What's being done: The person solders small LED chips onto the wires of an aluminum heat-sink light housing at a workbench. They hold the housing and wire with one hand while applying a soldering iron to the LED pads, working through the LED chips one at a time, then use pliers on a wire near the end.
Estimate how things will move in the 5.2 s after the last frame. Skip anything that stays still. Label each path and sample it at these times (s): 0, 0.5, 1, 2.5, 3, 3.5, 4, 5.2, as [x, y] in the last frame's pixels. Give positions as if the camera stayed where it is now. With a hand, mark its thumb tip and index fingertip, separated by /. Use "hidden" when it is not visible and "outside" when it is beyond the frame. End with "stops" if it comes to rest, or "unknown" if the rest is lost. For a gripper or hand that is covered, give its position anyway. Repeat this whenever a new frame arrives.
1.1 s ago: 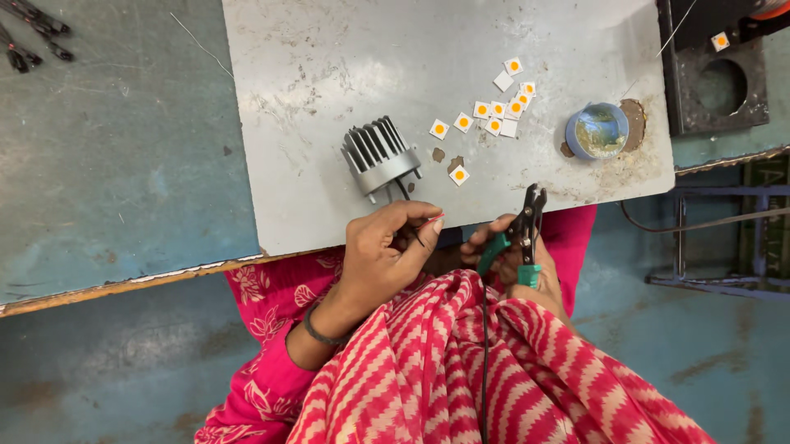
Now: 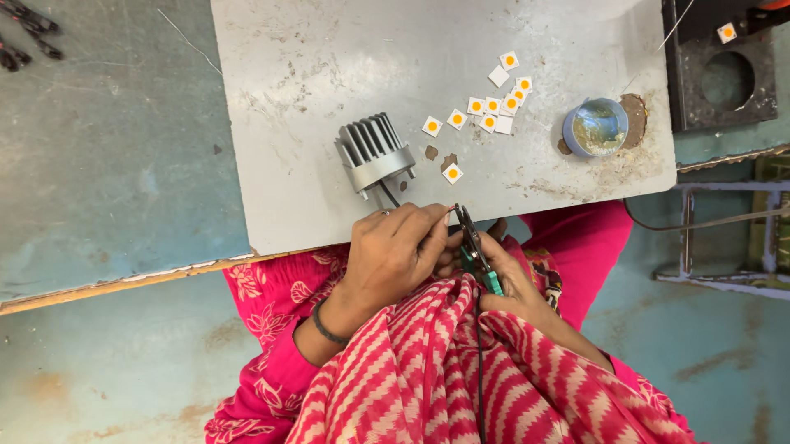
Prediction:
aluminum heat-sink housing with wires: [375, 154] [378, 153] [374, 153] [398, 158] [403, 156] stops
green-handled wire stripper pliers: [476, 250] [474, 248] [472, 247] [638, 174] [519, 88] [435, 27] stops
left hand: [446, 220]/[442, 212] [447, 217]/[443, 215] [448, 216]/[442, 214] [418, 227]/[416, 220] [430, 221]/[424, 221] [431, 227]/[426, 225] [433, 228]/[426, 224] [428, 220]/[419, 218]
right hand: [481, 302]/[449, 245] [480, 299]/[450, 245] [464, 292]/[457, 257] [620, 260]/[579, 142] [382, 18]/[424, 22] [456, 225]/[453, 201] [459, 224]/[452, 214] [445, 227]/[447, 213]

